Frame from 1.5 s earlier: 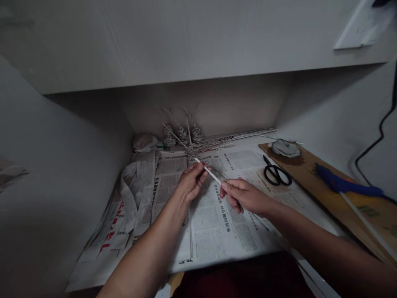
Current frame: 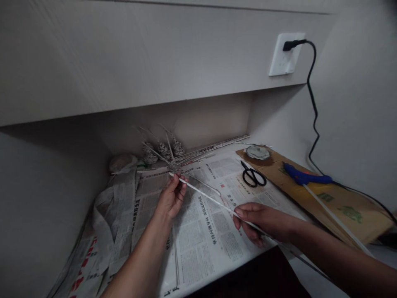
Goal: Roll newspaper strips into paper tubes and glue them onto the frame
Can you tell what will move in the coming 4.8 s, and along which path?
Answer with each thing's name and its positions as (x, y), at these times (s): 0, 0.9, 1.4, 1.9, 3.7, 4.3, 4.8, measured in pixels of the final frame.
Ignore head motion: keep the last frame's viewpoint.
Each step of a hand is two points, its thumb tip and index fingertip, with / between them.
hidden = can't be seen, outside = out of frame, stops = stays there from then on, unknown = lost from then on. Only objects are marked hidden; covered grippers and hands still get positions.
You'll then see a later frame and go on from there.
rolled newspaper tube: (228, 209) (227, 207) (247, 209) hidden (211, 147) hidden hidden
left hand: (178, 176)/(179, 175) (187, 179)/(186, 174) (180, 176)/(181, 174) (188, 178)/(192, 187) (204, 189)/(203, 199) (204, 189)/(199, 200) (154, 188)/(153, 184)
right hand: (237, 208)/(240, 227) (240, 217)/(245, 232) (253, 217)/(262, 228) unknown

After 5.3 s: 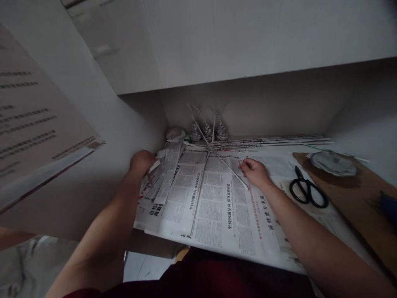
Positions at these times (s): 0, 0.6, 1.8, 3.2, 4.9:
long newspaper strip with green patches: (153, 168) (198, 190) (194, 178) (212, 213) (227, 209)
left hand: (162, 159)/(155, 161) (211, 180)/(202, 181) (158, 186)/(154, 184) (168, 246)/(168, 239) unknown
right hand: (240, 162)/(240, 168) (229, 167)/(226, 186) (272, 158)/(274, 154) (256, 151)/(249, 158) (250, 155)/(243, 160)

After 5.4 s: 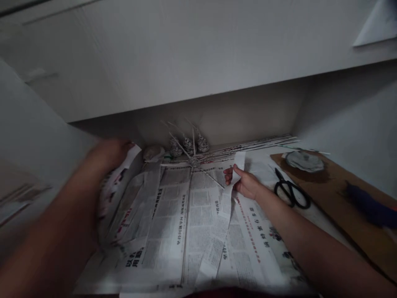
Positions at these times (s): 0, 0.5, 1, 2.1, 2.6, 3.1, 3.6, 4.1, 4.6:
long newspaper strip with green patches: (222, 219) (224, 215) (228, 218) (224, 220) (229, 248) (220, 248) (216, 244) (222, 241) (216, 240)
newspaper strip with red print: (113, 192) hidden hidden (132, 229) stops
crumpled grey cloth: (305, 161) (305, 161) (305, 161) hidden (264, 169) (235, 191) (266, 177) (287, 170) (307, 163)
left hand: (132, 144)/(127, 146) (163, 182)/(156, 190) (225, 174)/(221, 177) (220, 176)/(224, 179) (238, 194)/(245, 193) (235, 191)/(230, 198) (224, 180)/(228, 178) (231, 193)/(229, 180) (230, 193)/(219, 166)
right hand: (233, 165)/(226, 173) (233, 165)/(226, 173) (217, 190)/(218, 194) unknown

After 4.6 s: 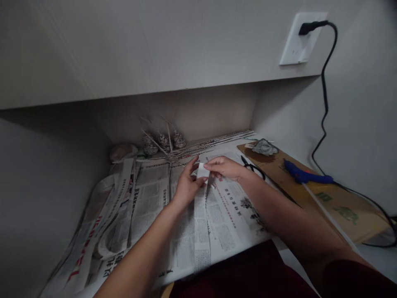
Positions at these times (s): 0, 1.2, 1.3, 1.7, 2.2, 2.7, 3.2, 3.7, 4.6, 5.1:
left hand: (209, 177)/(198, 156) (203, 173)/(202, 176) (203, 173)/(202, 177) (203, 172)/(203, 176) (205, 174)/(205, 175) (205, 174)/(205, 177) (206, 175)/(206, 177) (207, 178)/(207, 179) (207, 177)/(208, 180) (209, 181)/(208, 183)
right hand: (204, 164)/(203, 171) (204, 173)/(198, 175) (203, 173)/(198, 175) (204, 171)/(199, 173) (204, 169)/(204, 175) (205, 167)/(205, 173) (205, 171)/(201, 174) stops

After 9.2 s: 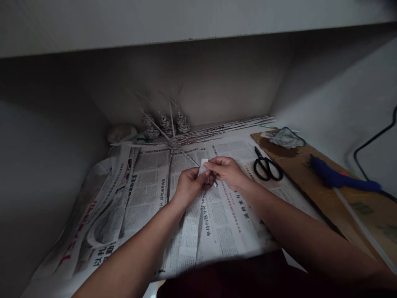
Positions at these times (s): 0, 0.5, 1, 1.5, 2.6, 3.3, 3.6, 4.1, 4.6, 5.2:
long newspaper strip with green patches: (192, 217) (194, 217) (198, 217) (199, 218) (197, 221) (199, 221) (198, 221) (199, 221) stops
left hand: (212, 172)/(213, 176) (214, 173)/(214, 178) (215, 173)/(217, 179) (219, 177)/(220, 181) (222, 181)/(220, 186) (222, 181)/(222, 186) (223, 181)/(223, 184) (222, 181)/(223, 186) stops
right hand: (204, 164)/(206, 167) (204, 165)/(207, 169) (205, 167)/(207, 170) (204, 169)/(209, 170) (206, 166)/(214, 169) (206, 167)/(212, 170) (206, 169)/(212, 171) (207, 167)/(211, 170) stops

